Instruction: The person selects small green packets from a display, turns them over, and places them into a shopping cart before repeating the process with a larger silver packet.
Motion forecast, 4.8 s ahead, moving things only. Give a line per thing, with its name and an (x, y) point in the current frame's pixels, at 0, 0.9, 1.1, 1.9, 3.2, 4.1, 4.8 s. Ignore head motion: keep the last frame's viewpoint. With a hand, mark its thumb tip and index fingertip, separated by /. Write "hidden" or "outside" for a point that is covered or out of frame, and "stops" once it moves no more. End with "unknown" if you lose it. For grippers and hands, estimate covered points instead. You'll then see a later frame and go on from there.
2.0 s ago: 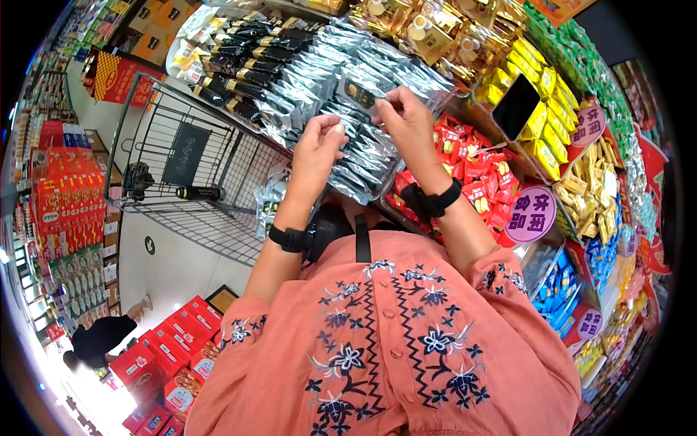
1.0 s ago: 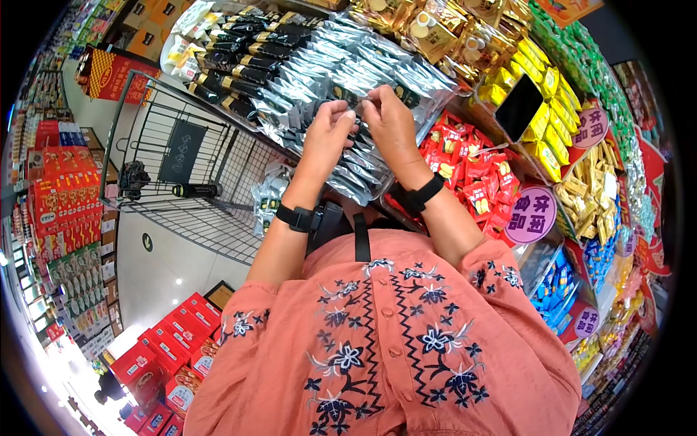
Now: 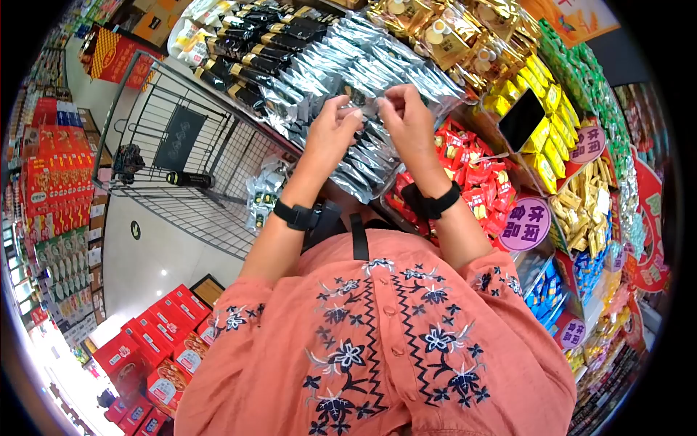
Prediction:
silver packet with green label: hidden hidden hidden (256, 191) (365, 100) stops
left hand: (359, 111)/(347, 100) (259, 213)/(255, 212) (265, 217)/(258, 216) (241, 190)/(244, 187) (342, 126)/(344, 120) (363, 116)/(355, 105) (369, 121)/(353, 91)
right hand: (380, 102)/(388, 97) (279, 211)/(279, 203) (282, 210)/(284, 204) (268, 203)/(275, 190) (385, 116)/(387, 111) (375, 107)/(377, 93) (375, 104)/(375, 95)

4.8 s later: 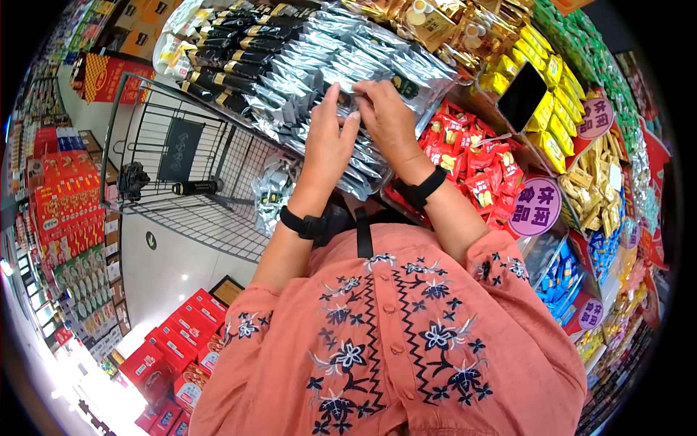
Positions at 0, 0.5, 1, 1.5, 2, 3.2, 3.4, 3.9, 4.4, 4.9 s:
silver packet with green label: hidden hidden hidden hidden hidden (263, 194) (261, 193) (244, 178) (258, 161) (262, 163)
left hand: (355, 116)/(335, 87) (340, 121)/(321, 93) (249, 191)/(247, 188) (261, 200)/(263, 205) (279, 201)/(266, 201) (277, 207)/(270, 201) (265, 196)/(265, 199) (240, 188)/(249, 183) (253, 178)/(260, 166) (267, 170)/(288, 159)
right hand: (360, 97)/(358, 89) (375, 97)/(371, 86) (278, 199)/(277, 192) (274, 207)/(270, 195) (291, 208)/(289, 195) (290, 206)/(288, 195) (281, 206)/(281, 195) (257, 182)/(261, 176) (279, 170)/(279, 163) (289, 190)/(274, 177)

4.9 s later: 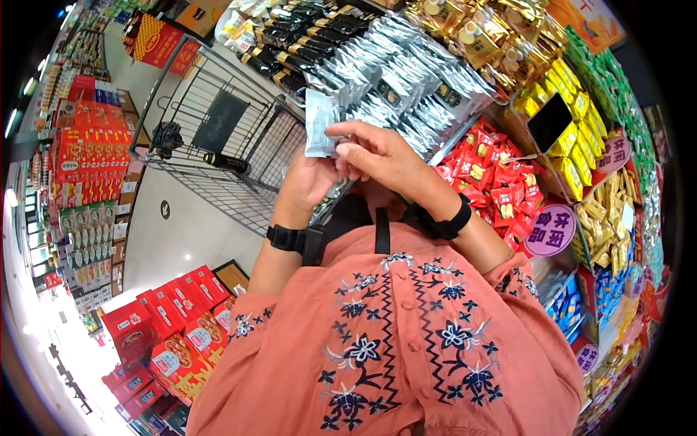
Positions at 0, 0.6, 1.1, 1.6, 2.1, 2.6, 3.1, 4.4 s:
silver packet with green label: (320, 124) (391, 133) (400, 98) (390, 93) stops
left hand: (320, 134)/(341, 130) (380, 124)/(387, 115) (365, 103)/(367, 89) (373, 123)/(373, 112) (383, 122)/(381, 109) (384, 121)/(378, 103) (388, 120)/(378, 95) (397, 118)/(390, 79)
right hand: (344, 147)/(329, 137) (412, 134)/(416, 134) (423, 110)/(424, 109) (408, 98)/(410, 96) (406, 102)/(408, 96) (409, 101)/(408, 96) (407, 102)/(408, 97) (406, 101)/(414, 100)

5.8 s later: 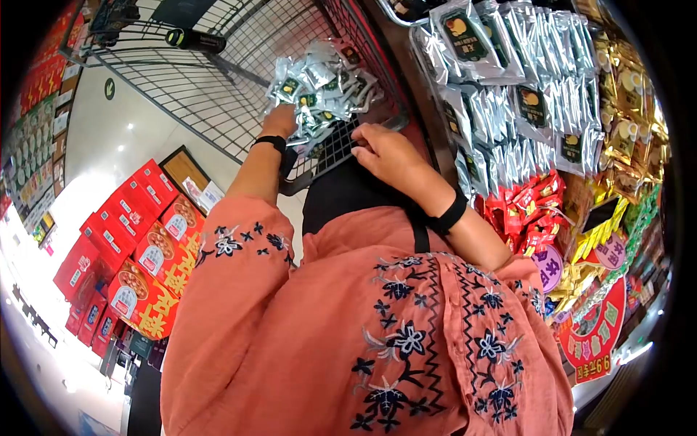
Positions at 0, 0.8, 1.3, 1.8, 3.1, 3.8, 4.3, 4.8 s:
silver packet with green label: hidden (309, 108) (503, 226) (530, 228) (550, 206) (568, 168) (563, 159) (558, 158)
left hand: (295, 122)/(293, 111) (294, 97)/(299, 102) (443, 209)/(473, 196) (493, 196)/(484, 162) (521, 177)/(533, 158) (522, 154)/(525, 131) (526, 162)/(532, 133) (526, 151)/(535, 109)
right hand: (357, 151)/(359, 137) (387, 152)/(382, 143) (498, 188)/(464, 159) (528, 209)/(511, 174) (536, 197)/(541, 185) (545, 156)/(551, 155) (544, 150)/(552, 154) (546, 155)/(559, 150)

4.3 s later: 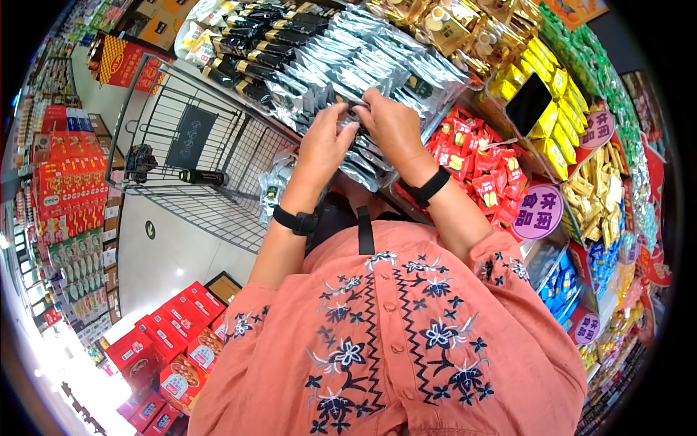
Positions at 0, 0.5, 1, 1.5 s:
silver packet with green label: (348, 99) (349, 103) (345, 106) (325, 110)
left hand: (355, 127)/(346, 108) (355, 121)/(338, 95) (355, 126)/(334, 99) (250, 158)/(250, 156)
right hand: (359, 108)/(370, 104) (366, 110)/(370, 97) (365, 115)/(366, 98) (311, 165)/(310, 161)

